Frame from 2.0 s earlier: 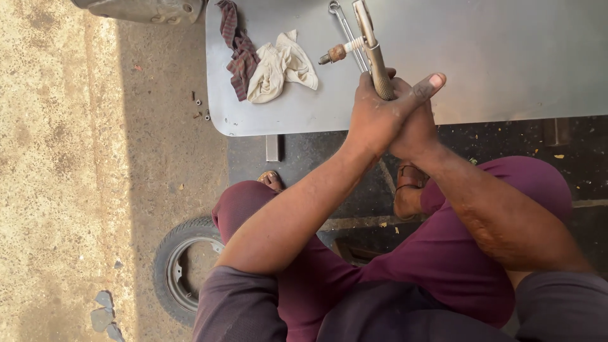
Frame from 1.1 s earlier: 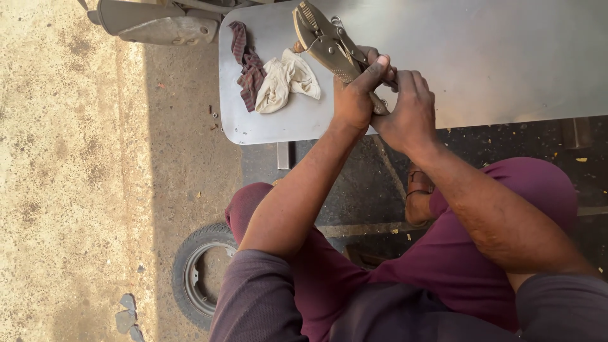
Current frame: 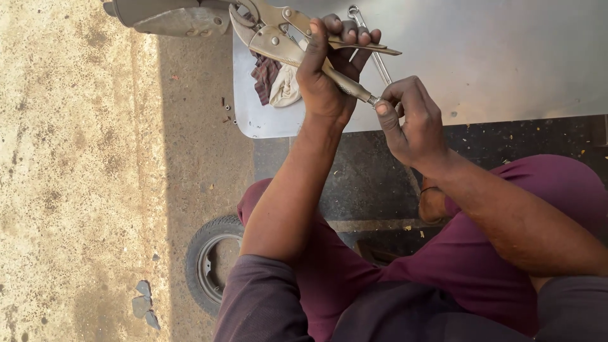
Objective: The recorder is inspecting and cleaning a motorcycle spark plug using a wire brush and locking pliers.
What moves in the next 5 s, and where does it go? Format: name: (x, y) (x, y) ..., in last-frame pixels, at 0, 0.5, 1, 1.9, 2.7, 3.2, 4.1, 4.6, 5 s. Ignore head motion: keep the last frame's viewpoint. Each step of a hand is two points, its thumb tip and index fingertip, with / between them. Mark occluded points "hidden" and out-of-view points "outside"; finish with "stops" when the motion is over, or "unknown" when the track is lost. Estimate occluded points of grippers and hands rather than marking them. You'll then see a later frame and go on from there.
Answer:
metal locking pliers: (302, 48) (309, 49) (332, 51) (351, 56) (342, 54) (328, 49) (324, 47) (343, 46) (319, 47)
left hand: (310, 25)/(337, 33) (316, 32)/(346, 36) (350, 39)/(371, 45) (378, 39)/(385, 66) (362, 35)/(379, 48) (340, 34)/(366, 42) (336, 35)/(360, 41) (357, 35)/(381, 47) (323, 30)/(358, 38)
right hand: (378, 103)/(388, 100) (389, 97)/(382, 113) (377, 123)/(403, 55) (386, 117)/(404, 91) (384, 110)/(411, 83) (402, 95)/(389, 117) (402, 87)/(394, 111) (384, 121)/(410, 66) (382, 102)/(394, 106)

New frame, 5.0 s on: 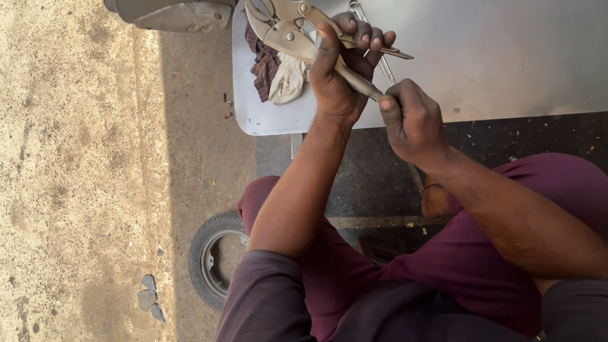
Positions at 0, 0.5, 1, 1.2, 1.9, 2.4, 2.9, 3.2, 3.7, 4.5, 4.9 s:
metal locking pliers: (313, 45) (308, 44) (350, 48) (347, 49) (413, 39) (410, 53) (412, 71) (412, 59) (460, 10) (442, 2) (427, 4)
white ceramic spark plug: hidden hidden hidden hidden (373, 16) (381, 44) (382, 64) hidden hidden outside outside
silver ring wrench: (382, 63) (382, 63) (382, 63) (382, 63) (382, 63) (382, 63) (382, 63) (382, 63) (378, 64) (394, 91) (417, 92)
left hand: (317, 28)/(352, 36) (312, 30)/(345, 41) (371, 38)/(390, 51) (365, 34)/(376, 58) (379, 32)/(359, 5) (371, 51)/(353, 50) (350, 44)/(359, 60) (351, 32)/(361, 43) (372, 18)/(350, 11) (387, 15)/outside (401, 9)/outside
right hand: (378, 100)/(391, 105) (379, 105)/(397, 79) (384, 124)/(410, 77) (382, 122)/(397, 91) (392, 110)/(392, 98) (393, 110)/(400, 93) (410, 92)/(418, 76) (418, 84)/(425, 70) (444, 66)/(453, 50) (428, 75)/(432, 61) (415, 80)/(422, 67)

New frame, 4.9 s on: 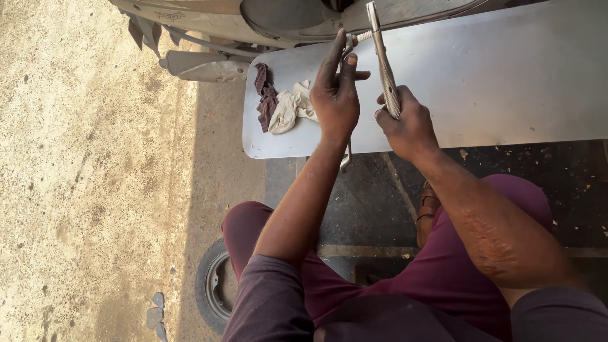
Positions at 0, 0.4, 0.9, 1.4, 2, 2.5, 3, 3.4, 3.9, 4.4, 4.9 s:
metal locking pliers: (382, 57) (378, 64) (377, 65) (374, 67) (362, 73) (389, 62) (420, 70) (422, 88) (410, 115) (435, 166) (442, 188)
white ceramic spark plug: (358, 39) (357, 41) (357, 44) (351, 53) (338, 65) (359, 50) (379, 51) (374, 70) (354, 99) (405, 215) (393, 225)
silver ring wrench: (346, 109) (349, 110) (351, 111) (345, 87) (340, 122) (347, 118) (345, 127) (330, 130) (297, 136) (350, 211) (353, 219)
left hand: (355, 60)/(342, 33) (352, 61)/(344, 38) (353, 62)/(347, 39) (337, 88)/(335, 82) (344, 138)/(359, 161) (340, 144)/(352, 181) (331, 168)/(335, 143) (299, 168)/(310, 150) (256, 167)/(273, 154) (311, 214)/(318, 201) (337, 227)/(328, 229)
right hand: (378, 111)/(385, 102) (374, 119)/(377, 111) (372, 113)/(378, 113) (370, 118)/(374, 115) (362, 117)/(369, 113) (386, 94)/(393, 86) (421, 88)/(435, 75) (430, 89)/(451, 85) (416, 103)/(442, 89) (450, 91)/(430, 101) unknown

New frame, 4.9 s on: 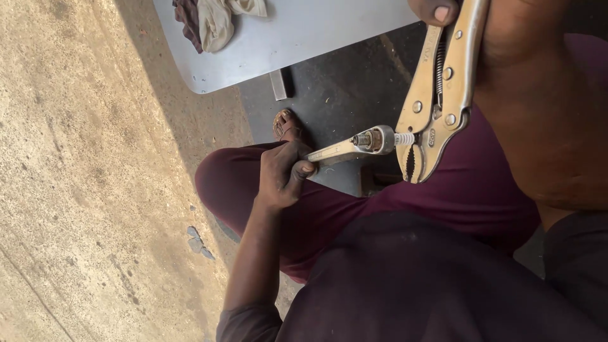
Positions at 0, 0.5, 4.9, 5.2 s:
metal locking pliers: (450, 65) (458, 78) outside outside
white ceramic spark plug: (385, 140) (387, 139) outside outside
silver ring wrench: (331, 152) (339, 153) (326, 16) (326, 16)
left hand: (314, 163)/(309, 161) (326, 171)/(317, 172) outside outside

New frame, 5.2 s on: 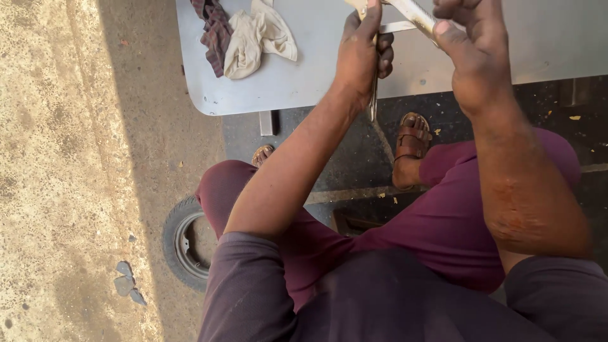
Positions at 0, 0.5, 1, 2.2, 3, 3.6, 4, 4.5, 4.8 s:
metal locking pliers: (394, 14) (377, 54) (403, 54) (406, 32) (411, 23) (413, 19) (412, 18) (426, 4) (461, 4)
silver ring wrench: (347, 56) (347, 56) (347, 56) outside (356, 58) (348, 111) (361, 94) (360, 104) outside
left hand: (378, 1)/(386, 19) (357, 41)/(375, 45) (392, 19)/(382, 41) outside outside outside outside outside outside
right hand: (449, 29)/(444, 14) (396, 119)/(386, 111) (390, 128)/(386, 120) (406, 108)/(382, 60) (409, 108)/(385, 48) (408, 111)/(392, 44) (404, 107)/(392, 45) (404, 99)/(392, 47) (414, 96)/(413, 40)

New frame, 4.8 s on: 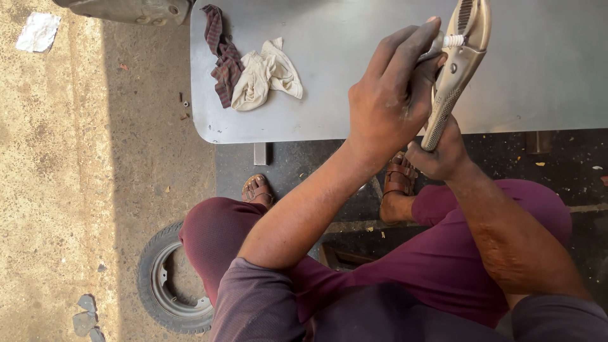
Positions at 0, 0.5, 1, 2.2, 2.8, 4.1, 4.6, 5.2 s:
metal locking pliers: (454, 74) (468, 81) (473, 80) (455, 68) (448, 75) (450, 76) (430, 89) (408, 110)
white ceramic spark plug: (448, 41) (461, 50) (468, 53) (448, 43) (440, 51) (443, 53) (415, 17) (366, 22)
silver ring wrench: (426, 57) (448, 59) (456, 61) (421, 67) (412, 82) (424, 70) (383, 42) (321, 56)
left hand: (435, 59)/(428, 29) (446, 66)/(447, 35) (449, 70)/(453, 38) (433, 61)/(430, 31) (429, 66)/(426, 35) (435, 66)/(430, 38) (406, 33)/(401, 1) (357, 32)/(358, 8)
right hand: (413, 145)/(414, 99) (408, 147)/(414, 100) (405, 145)/(413, 105) (405, 129)/(435, 71) (400, 125)/(399, 100) (402, 122)/(415, 76) (403, 147)/(405, 84) (405, 172)/(385, 113)

